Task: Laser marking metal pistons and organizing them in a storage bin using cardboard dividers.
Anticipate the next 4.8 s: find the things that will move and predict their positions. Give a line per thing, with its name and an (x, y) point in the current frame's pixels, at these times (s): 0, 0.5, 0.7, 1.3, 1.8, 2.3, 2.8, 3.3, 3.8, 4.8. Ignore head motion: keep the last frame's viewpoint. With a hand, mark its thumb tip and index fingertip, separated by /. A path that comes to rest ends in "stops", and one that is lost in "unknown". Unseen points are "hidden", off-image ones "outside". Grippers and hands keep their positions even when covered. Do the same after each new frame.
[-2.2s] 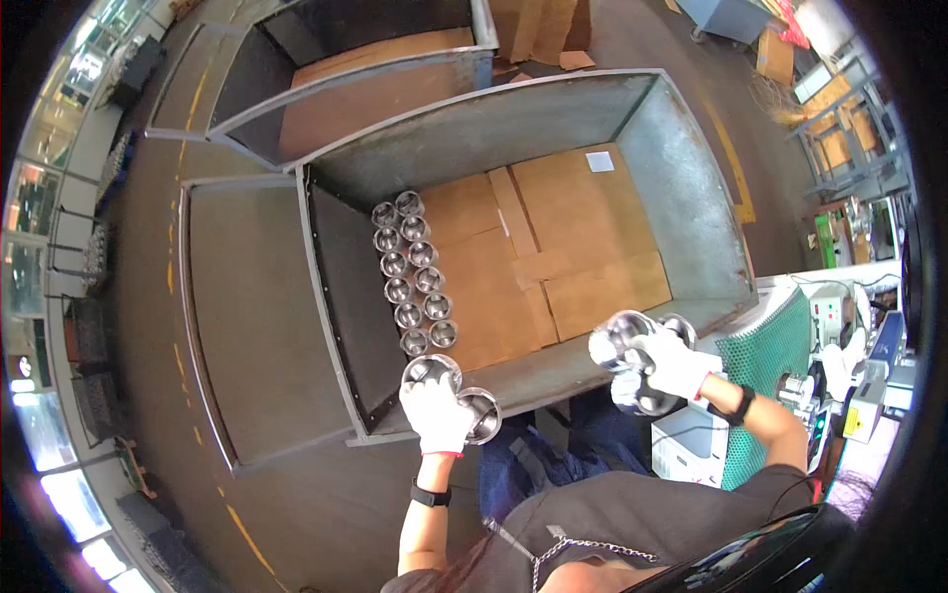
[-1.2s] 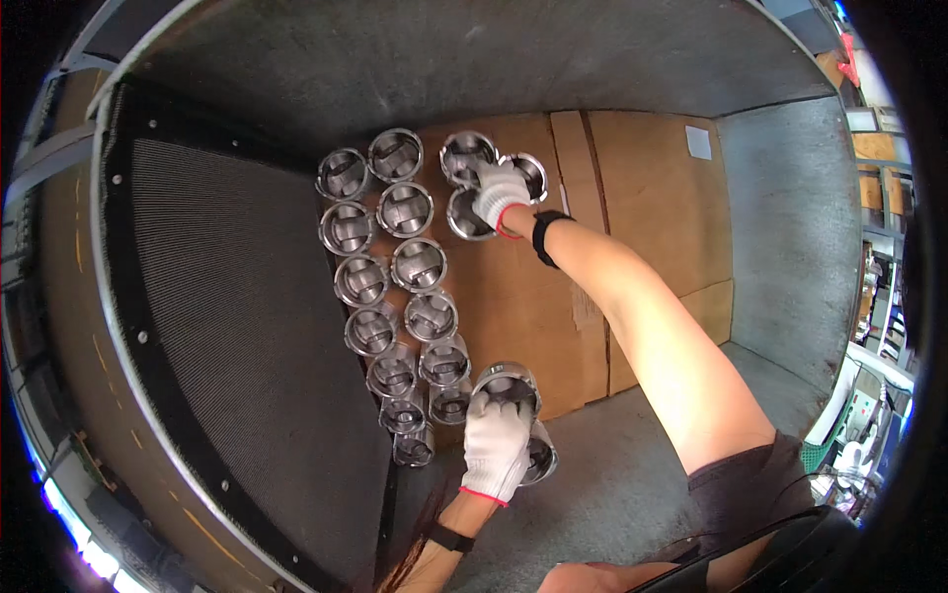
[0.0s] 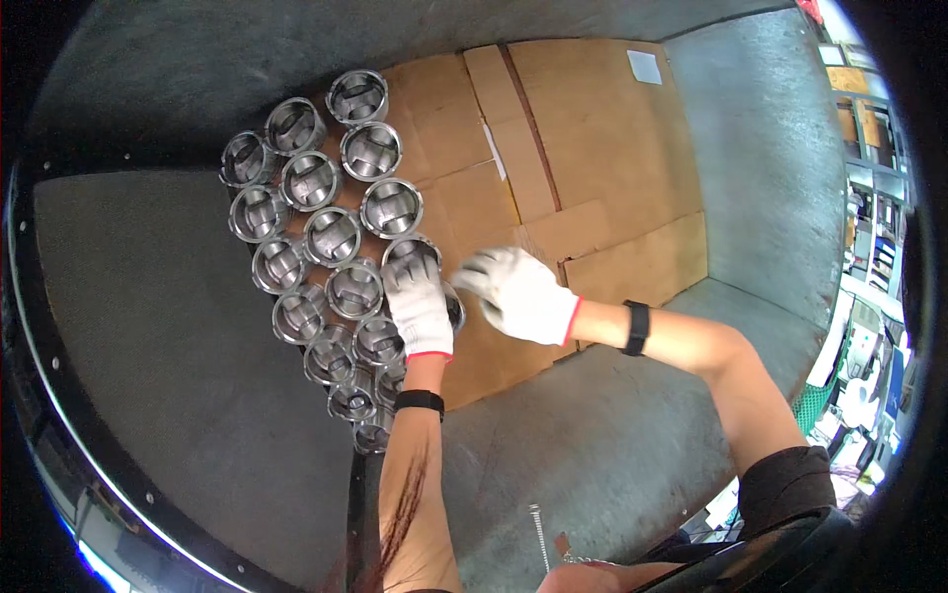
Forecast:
pair of metal pistons: (424, 285) (428, 329) (428, 329) hidden hidden hidden hidden hidden hidden hidden
metal piston: hidden hidden hidden (656, 564) (656, 564) (656, 564) (655, 562) (651, 561) (677, 575) (788, 456)
left hand: (433, 277)/(425, 259) (608, 552)/(620, 527) outside/(573, 581) (636, 561)/(648, 543) (658, 550)/(666, 534) (670, 535)/(674, 519) (672, 539)/(672, 524) (668, 551)/(669, 537) (623, 546)/(620, 527) (683, 528)/(684, 510)
right hand: (479, 296)/(463, 277) (677, 549)/(674, 535) (672, 576)/(675, 562) outside (615, 591)/(616, 583) (638, 558)/(639, 550) (646, 549)/(648, 549) (647, 551)/(643, 549) (662, 573)/(665, 565) (719, 517)/(731, 504)

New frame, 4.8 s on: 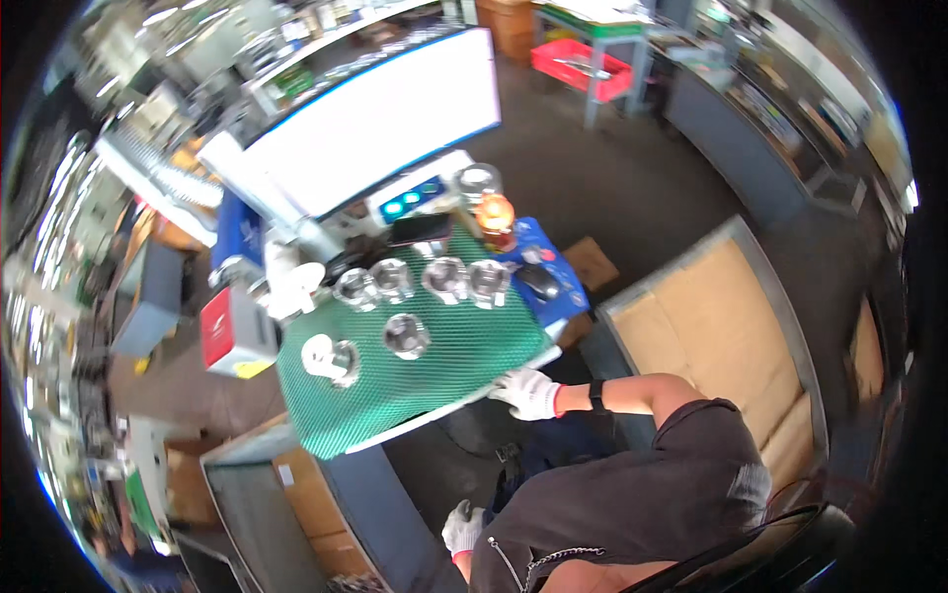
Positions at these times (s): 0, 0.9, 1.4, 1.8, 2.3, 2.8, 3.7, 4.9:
wide creased cardboard sheet: (779, 449) (779, 449) (773, 457) (775, 395) (755, 402) (772, 368) hidden hidden
narrow cardboard strip: (665, 489) (665, 489) (665, 489) (665, 489) (665, 489) (665, 489) (666, 478) (626, 404)
narrow cardboard strip: (650, 357) (650, 357) (650, 357) (650, 357) (650, 357) (650, 357) (650, 357) (621, 324)
left hand: (478, 509)/(465, 504) (565, 493)/(561, 477) (684, 473)/(686, 455) (738, 427)/(729, 425) (670, 407)/(667, 396) (653, 412)/(643, 388) unknown
right hand: (513, 407)/(495, 392) (725, 472)/(711, 477) (748, 458)/(742, 460) (727, 464)/(718, 454) (712, 466)/(701, 454) (710, 475)/(699, 456) (714, 453)/(715, 446) (686, 425)/(703, 411)

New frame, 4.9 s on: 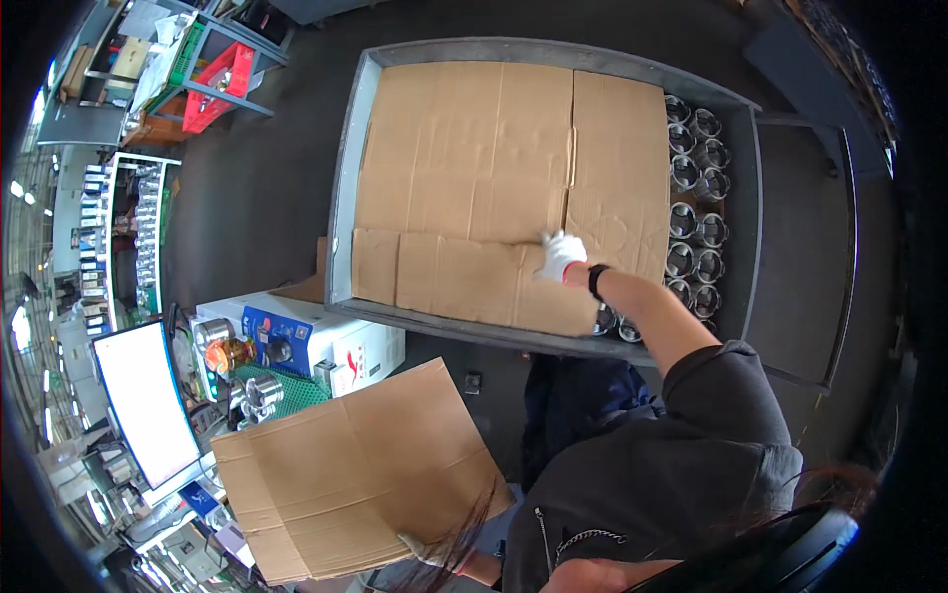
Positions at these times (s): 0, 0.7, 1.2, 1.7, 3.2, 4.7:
wide creased cardboard sheet: hidden hidden (372, 442) (388, 453) (407, 491) (434, 487)
narrow cardboard strip: (496, 282) (582, 221) (604, 198) (594, 205) (599, 341) (478, 235)
narrow cardboard strip: (388, 267) (516, 170) (535, 134) (534, 126) (535, 195) (494, 212)
cardboard sheet with printed label: (618, 170) (618, 170) (633, 123) (647, 135) (610, 227) (532, 162)
large cardboard sheet: (464, 151) (464, 151) (464, 151) (439, 171) (491, 217) (396, 171)
right hand: (537, 276)/(548, 239) (620, 230)/(630, 222) (634, 216)/(652, 220) (634, 226)/(626, 219) (636, 272)/(647, 256) (549, 187)/(540, 188)

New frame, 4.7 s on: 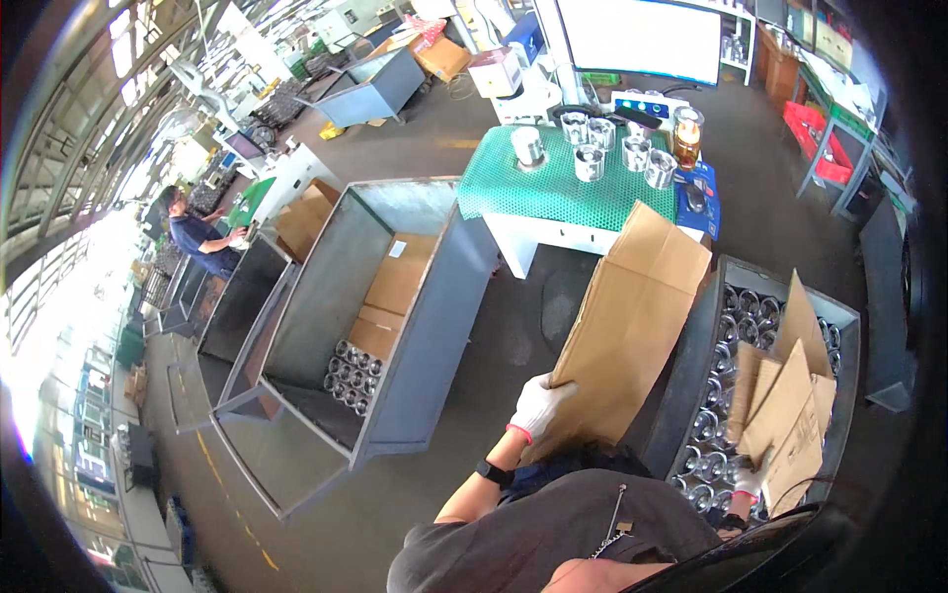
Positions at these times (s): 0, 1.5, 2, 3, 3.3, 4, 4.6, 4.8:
metal piston: (590, 162) (590, 162) (590, 162) (590, 162) (590, 162) (590, 162) (590, 179) (571, 186)
wide creased cardboard sheet: (622, 334) (329, 347) (249, 359) (248, 327) hidden hidden hidden hidden
narrow cardboard strip: (752, 393) (427, 358) (307, 362) (282, 369) hidden hidden hidden hidden
narrow cardboard strip: (770, 408) (337, 263) (244, 307) (264, 348) hidden hidden hidden hidden
cardboard sheet with printed label: (792, 437) (415, 253) (290, 285) (270, 313) stops
large cardboard sheet: (800, 334) (341, 315) (250, 336) (252, 319) hidden hidden hidden hidden
left hand: (574, 385)/(572, 378) (364, 373)/(369, 363) (264, 375)/(273, 365) (367, 407)/(369, 404) (399, 353)/(403, 350) (438, 269)/(445, 266) (453, 222)/(460, 225) (465, 210)/(472, 217)
right hand: (771, 450)/(766, 443) (468, 292)/(479, 271) (303, 306)/(306, 300) (380, 370)/(381, 368) (478, 314)/(481, 305) (514, 289)/(520, 278) (595, 189)/(595, 189) (566, 197)/(574, 195)

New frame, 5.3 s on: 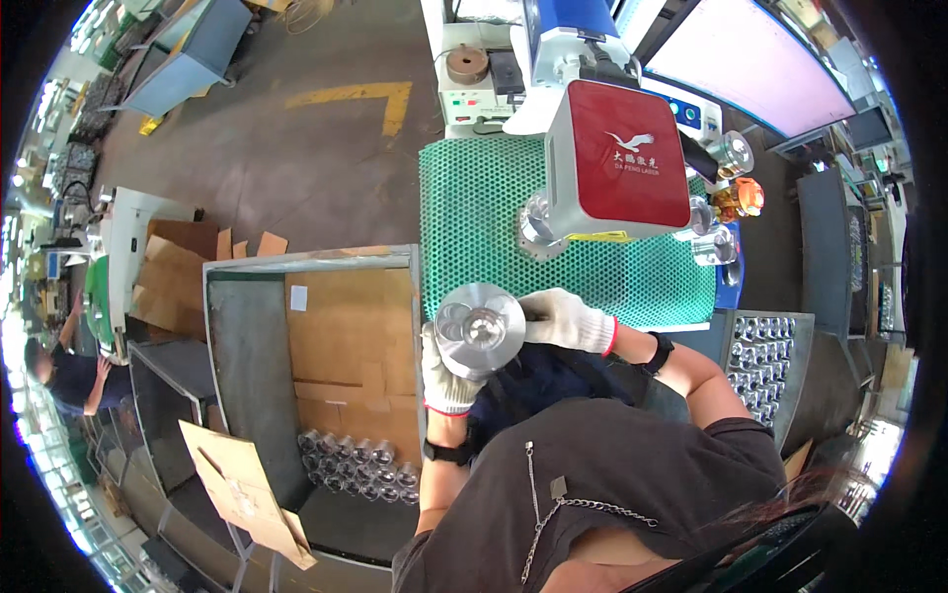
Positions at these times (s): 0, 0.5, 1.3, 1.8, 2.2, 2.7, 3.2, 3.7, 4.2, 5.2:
metal piston: (480, 328) (595, 325) (534, 219) (530, 222) (541, 221) stops
metal piston: (539, 222) (492, 282) (426, 363) (406, 430) (445, 375) (521, 369) (475, 287) (470, 180) stops
metal piston: (696, 218) (696, 218) (696, 218) (696, 218) (696, 218) (696, 218) (696, 218) (696, 218) (682, 219) (448, 343)
left hand: (421, 328)/(462, 306) (547, 287)/(519, 261) (417, 359)/(402, 338) (387, 427)/(393, 417) (453, 380)/(419, 341) (442, 352)/(440, 313) (389, 397)/(401, 387) (387, 374)/(397, 364) (467, 305)/(473, 300) (394, 337)/(428, 311)
right hand: (513, 330)/(503, 315) (608, 309)/(594, 300) (538, 223)/(533, 202) (516, 218)/(525, 183) (519, 325)/(521, 303) (542, 317)/(521, 332) (463, 302)/(470, 293) (465, 233)/(462, 214) (685, 237)/(689, 230) (507, 370)/(481, 294)

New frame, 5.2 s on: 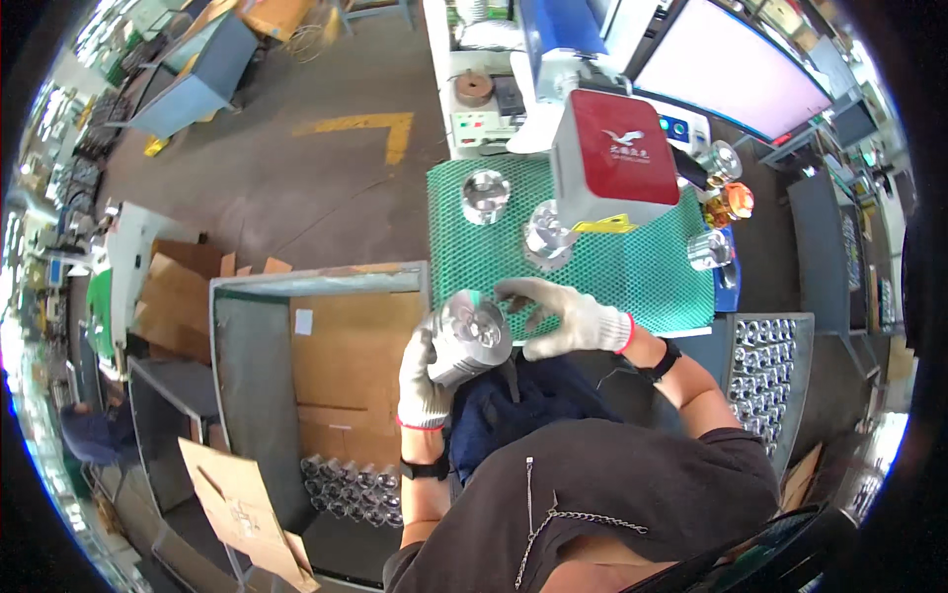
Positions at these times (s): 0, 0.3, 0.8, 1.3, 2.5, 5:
metal piston: (550, 231) (550, 231) (483, 326) (418, 411) (515, 382) (482, 240)
metal piston: (470, 335) (580, 332) (619, 299) (540, 224) (544, 234) (544, 234)
left hand: (417, 329)/(449, 309) (554, 317)/(557, 326) (533, 230)/(522, 212) (413, 401)/(399, 388) (483, 368)/(511, 360) (577, 298)/(562, 273)
right hand: (527, 357)/(501, 289) (580, 313)/(568, 308) (628, 278)/(626, 269) (531, 246)/(541, 204) (525, 382)/(517, 379) (621, 320)/(601, 323)

